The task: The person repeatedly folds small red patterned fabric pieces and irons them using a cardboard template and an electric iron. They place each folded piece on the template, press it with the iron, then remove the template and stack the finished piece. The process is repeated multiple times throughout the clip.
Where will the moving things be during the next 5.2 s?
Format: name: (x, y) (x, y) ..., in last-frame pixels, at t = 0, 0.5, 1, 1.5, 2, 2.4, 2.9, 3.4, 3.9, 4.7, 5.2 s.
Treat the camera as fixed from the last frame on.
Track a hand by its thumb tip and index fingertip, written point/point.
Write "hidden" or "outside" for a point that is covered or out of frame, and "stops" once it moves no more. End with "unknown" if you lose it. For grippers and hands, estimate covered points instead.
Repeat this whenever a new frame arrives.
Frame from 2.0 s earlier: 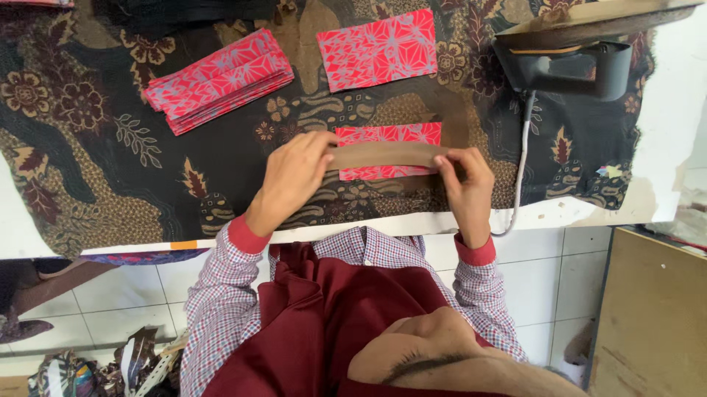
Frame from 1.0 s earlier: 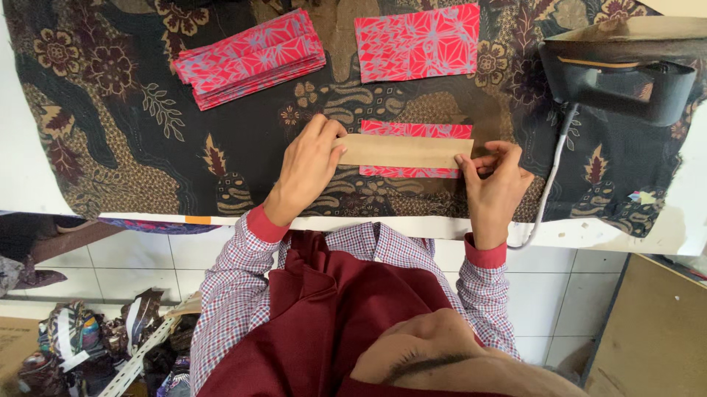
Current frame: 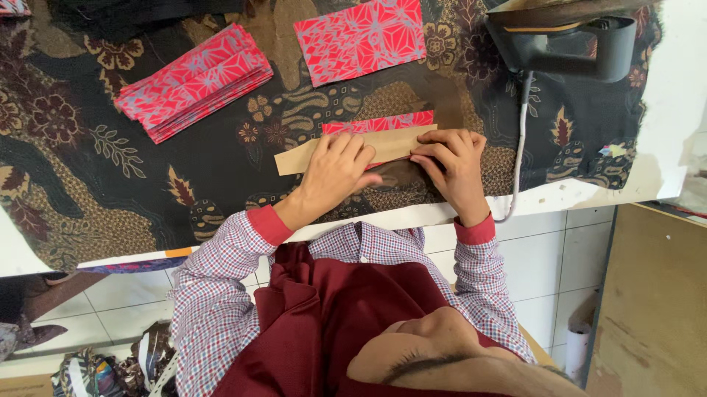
brown cardboard template strip: (356, 151) (356, 154) (357, 152) (358, 152) (360, 153) (359, 154) (361, 155) (368, 158) (363, 156) (355, 151) (348, 150)
red patterned fabric piece: (379, 139) (383, 145) (384, 144) (384, 143) (385, 145) (383, 146) (386, 150) (390, 151) (387, 156) (383, 145) (383, 141)
electric iron: (567, 35) (567, 35) (567, 35) (567, 35) (538, 72) (433, 164) (434, 163) (437, 151) (378, 126) (415, 167) (389, 161)
left hand: (376, 181)/(365, 155) (366, 154)/(370, 138) (379, 154)/(393, 128) (390, 162)/(401, 131) (392, 156)/(401, 134) (386, 154)/(395, 142) (344, 143)/(343, 136) (362, 177)/(361, 142) (351, 175)/(340, 163) (343, 160)/(335, 157) (317, 160)/(314, 133)
right hand: (414, 159)/(419, 150) (416, 155)/(420, 138) (416, 151)/(415, 129) (461, 127)/(471, 114) (551, 101)/(566, 81) (443, 165)/(468, 162) (446, 164)/(474, 160) (448, 154)/(474, 138) (378, 145)/(398, 124) (415, 185)/(439, 171) (385, 176)/(409, 160)

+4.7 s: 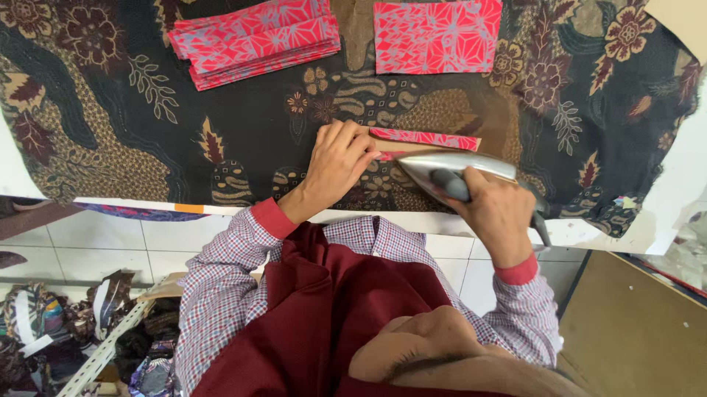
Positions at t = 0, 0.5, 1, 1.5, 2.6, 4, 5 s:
brown cardboard template strip: (392, 148) (387, 145) (391, 145) (359, 142) (255, 147) stops
electric iron: (461, 180) (441, 168) (616, 116) (618, 118) (618, 118) (618, 118) (573, 133)
left hand: (376, 153)/(369, 149) (351, 147)/(357, 120) (351, 136)/(358, 125) (312, 130)/(320, 121) (393, 164)/(398, 152) (404, 161)/(422, 140) (404, 161)/(425, 140)
right hand: (439, 194)/(466, 186) (416, 179)/(443, 169) (577, 150)/(596, 143) (462, 161)/(470, 161) (431, 171)/(448, 141) (456, 156)/(473, 141) (555, 152)/(586, 160)

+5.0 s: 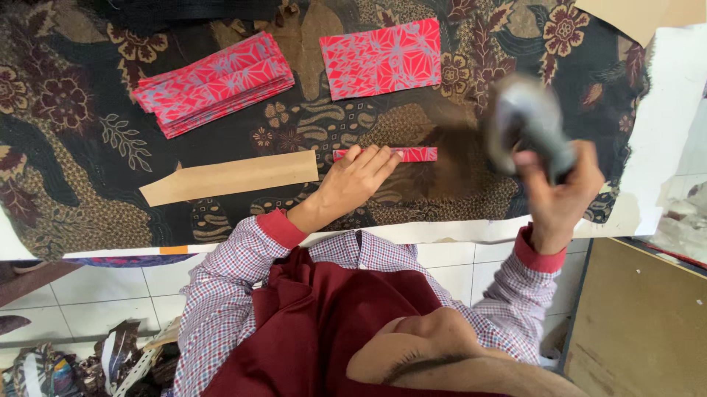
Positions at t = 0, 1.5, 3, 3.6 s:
red patterned fabric piece: (386, 156) (382, 155) hidden (351, 163)
electric iron: (530, 130) (448, 163) (401, 165) (417, 167)
left hand: (378, 173)/(395, 151) (344, 158)/(333, 154) (315, 145)/(327, 141) (327, 141)/(336, 136)
right hand: (518, 150)/(550, 154) (435, 181)/(463, 170) (386, 185)/(416, 172) (398, 181)/(433, 172)

